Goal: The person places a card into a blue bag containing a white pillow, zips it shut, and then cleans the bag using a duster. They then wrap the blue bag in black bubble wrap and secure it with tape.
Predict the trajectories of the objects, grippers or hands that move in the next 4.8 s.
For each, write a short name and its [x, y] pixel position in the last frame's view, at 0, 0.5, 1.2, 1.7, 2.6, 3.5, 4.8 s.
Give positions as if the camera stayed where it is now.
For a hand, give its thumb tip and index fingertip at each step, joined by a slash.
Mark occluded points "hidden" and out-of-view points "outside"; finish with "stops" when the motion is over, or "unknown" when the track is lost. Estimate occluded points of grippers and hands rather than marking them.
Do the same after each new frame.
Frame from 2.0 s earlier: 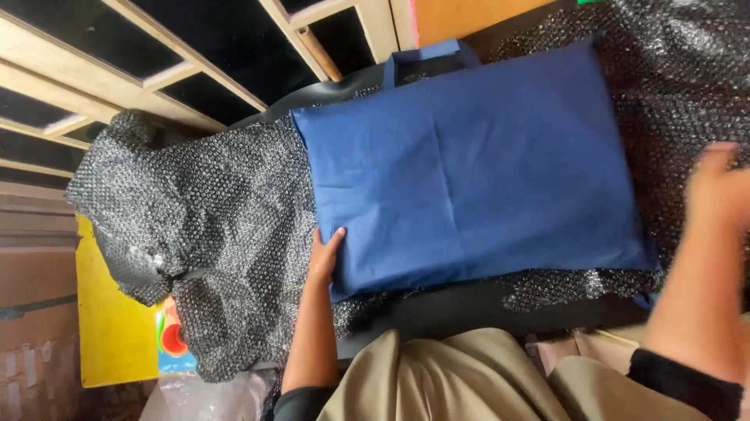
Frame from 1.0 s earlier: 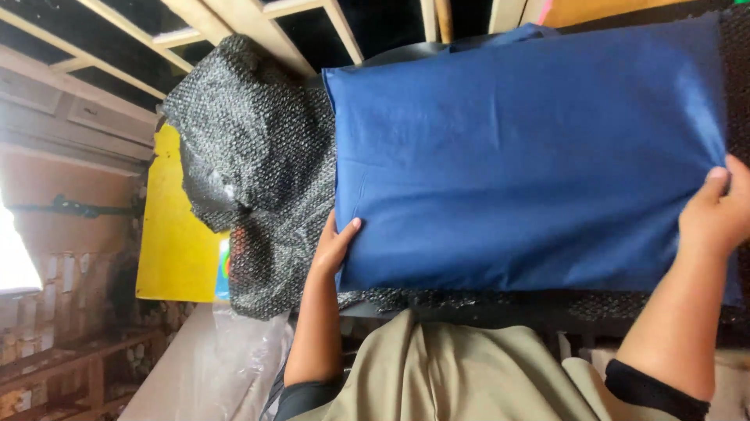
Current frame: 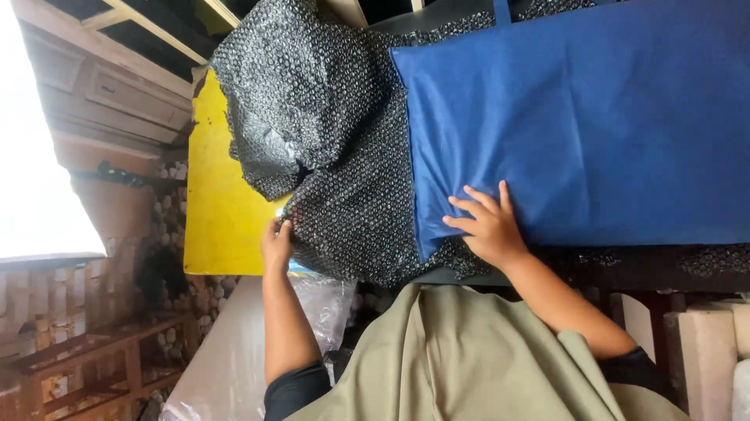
blue fabric bag: [580, 134] [586, 138] [660, 111] stops
black bubble wrap sheet: [357, 210] [352, 205] [461, 168] [464, 156] [463, 157] [481, 140] [638, 126]
left hand: [288, 221]/[286, 218] [292, 208]/[287, 189] [541, 199]/[535, 182] [466, 219]/[434, 194] [409, 292]/[401, 291] [514, 162]/[491, 122] [504, 158]/[484, 125]
right hand: [464, 227]/[447, 222] [450, 251]/[445, 226] [536, 170]/[530, 162] [505, 208]/[501, 169] [527, 248]/[502, 188] outside [685, 193]/[690, 171]

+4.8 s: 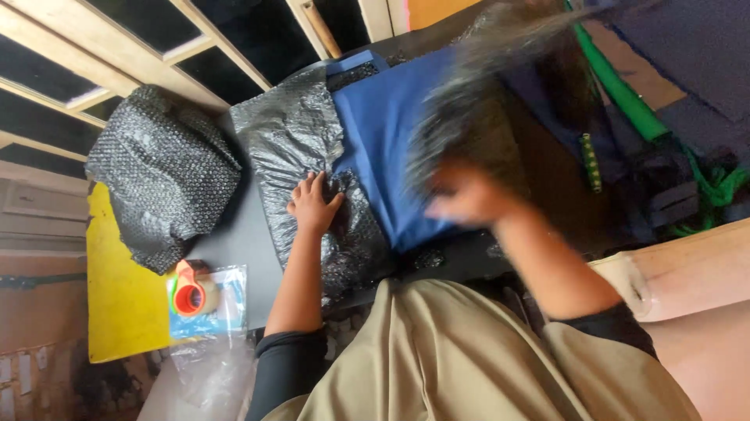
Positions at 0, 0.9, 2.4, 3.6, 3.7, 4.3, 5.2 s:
black bubble wrap sheet: [434, 152] [396, 167] [379, 146] [374, 145] [376, 142] [389, 165] [390, 180]
left hand: [342, 196]/[322, 173] [341, 190]/[332, 170] [354, 181]/[347, 159] [350, 179]/[349, 162] [350, 180]/[349, 161] [351, 180]/[352, 159] [354, 189]/[352, 163]
right hand: [445, 198]/[442, 182] [357, 229]/[364, 211] [357, 180]/[354, 171] [332, 124]/[327, 118] [350, 152]/[345, 143] [390, 237]/[367, 232] [377, 282]/[372, 272]

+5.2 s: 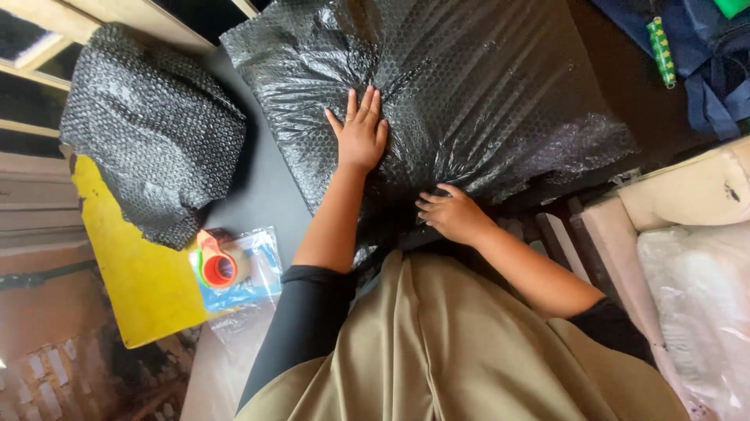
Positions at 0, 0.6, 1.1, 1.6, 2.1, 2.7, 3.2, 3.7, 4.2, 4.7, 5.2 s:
black bubble wrap sheet: [428, 105] [414, 91] [416, 72] [416, 67] [421, 81] [405, 75] [406, 76] [404, 65] [404, 58] [395, 47] [397, 52]
left hand: [385, 123]/[379, 91] [383, 123]/[376, 92] [353, 129]/[323, 108] [366, 171]/[336, 155] [266, 250]/[230, 253] [249, 260]/[191, 269] [278, 242]/[233, 239] [330, 245]/[325, 220] [328, 112]/[304, 81] [355, 90]/[340, 66] [360, 84]/[345, 51]
right hand: [426, 223]/[417, 215] [540, 56]/[547, 22] [397, 95]/[383, 77] [396, 102]/[388, 71] [443, 185]/[428, 152] [415, 148]/[382, 139] [415, 167]/[392, 151] [415, 168]/[394, 151] [385, 52]/[378, 9] [400, 22]/[385, 1] [374, 78]/[361, 58]

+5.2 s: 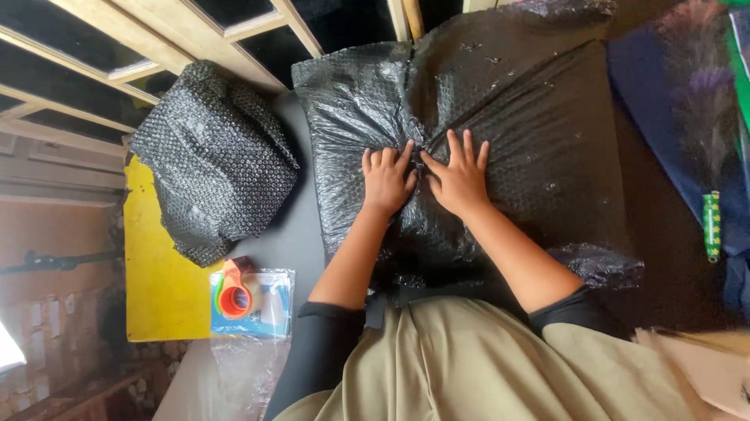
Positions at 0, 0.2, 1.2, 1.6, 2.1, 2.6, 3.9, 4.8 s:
black bubble wrap sheet: [457, 158] [458, 157] [459, 156] [458, 156] [460, 161] [461, 162] [392, 188] [392, 188]
orange tape dispenser: [236, 295] [236, 295] [236, 295] [236, 295] [236, 295] [236, 295] [427, 330] [407, 322]
left hand: [414, 173]/[408, 142] [415, 170]/[416, 145] [403, 156]/[404, 131] [414, 174]/[417, 147] [412, 184]/[413, 156] [277, 238]/[238, 224] [430, 385]/[401, 299] [419, 352]/[388, 319]
right hand: [429, 177]/[422, 156] [429, 170]/[423, 164] [421, 179]/[412, 169] [421, 181]/[414, 169] [420, 170]/[416, 146] [413, 190]/[417, 156] [439, 344]/[456, 312] [418, 298]/[431, 301]

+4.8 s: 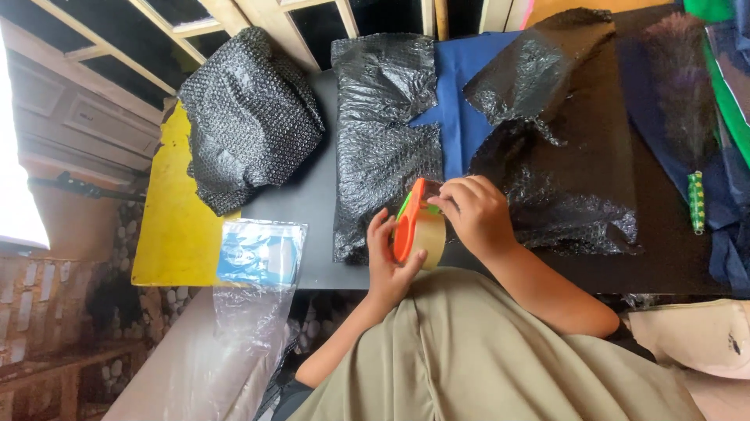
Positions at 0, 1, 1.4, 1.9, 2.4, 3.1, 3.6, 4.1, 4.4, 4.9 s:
black bubble wrap sheet: [404, 152] [404, 152] [404, 152] [404, 152] [404, 152] [404, 152] [404, 152] [416, 139] [422, 146] [419, 146]
orange tape dispenser: [418, 225] [361, 254] [358, 265] [373, 269] [371, 268] [272, 229] stops
piece of clear tape: hidden hidden [370, 252] [410, 220] [397, 234] [416, 153] [439, 102] [444, 97] [421, 107] [414, 110]
left hand: [427, 252]/[401, 225] [362, 273]/[357, 278] [354, 302]/[346, 292] [360, 292]/[349, 290] [357, 290]/[347, 295] [290, 235]/[278, 242] [376, 154]/[366, 133] [422, 126]/[420, 118] [424, 126]/[414, 111] [422, 125]/[411, 107]
right hand: [432, 196]/[443, 199] [379, 237]/[382, 236] [387, 246]/[388, 242] [417, 203]/[428, 201] [394, 224]/[407, 229] [423, 155]/[433, 149] [450, 105]/[461, 103] [457, 103]/[467, 102] [430, 107]/[439, 107] [423, 115]/[431, 116]

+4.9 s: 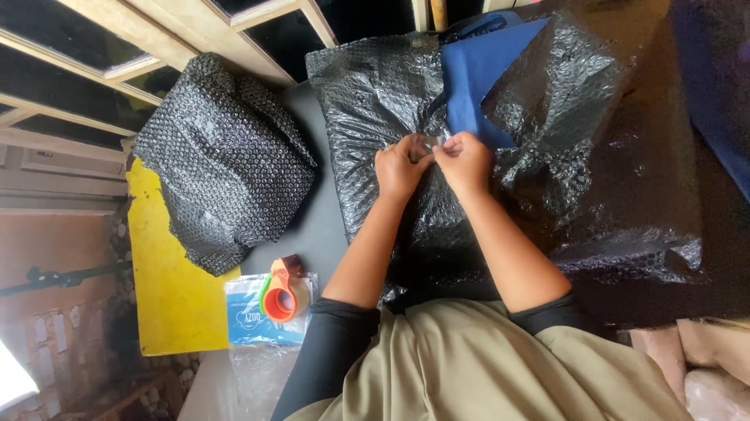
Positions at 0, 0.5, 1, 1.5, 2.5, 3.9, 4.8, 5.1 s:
black bubble wrap sheet: [434, 175] [431, 175] [428, 171] [426, 174] [512, 188] [491, 168] [507, 169] [507, 169]
piece of clear tape: [427, 146] [428, 147] [428, 149] [423, 161] stops
left hand: [437, 159]/[421, 140] [431, 155]/[422, 142] [419, 155]/[417, 145] [411, 171]/[411, 156] [354, 267]/[344, 258] [503, 259]/[510, 247] [313, 297]/[255, 278] [322, 303]/[286, 285]
right hand: [437, 148]/[446, 148] [435, 152]/[449, 149] [437, 154]/[443, 152] [435, 168]/[436, 147] [486, 228]/[492, 229] [474, 35]/[483, 33] [529, 237]/[524, 230] [495, 260]/[491, 248]

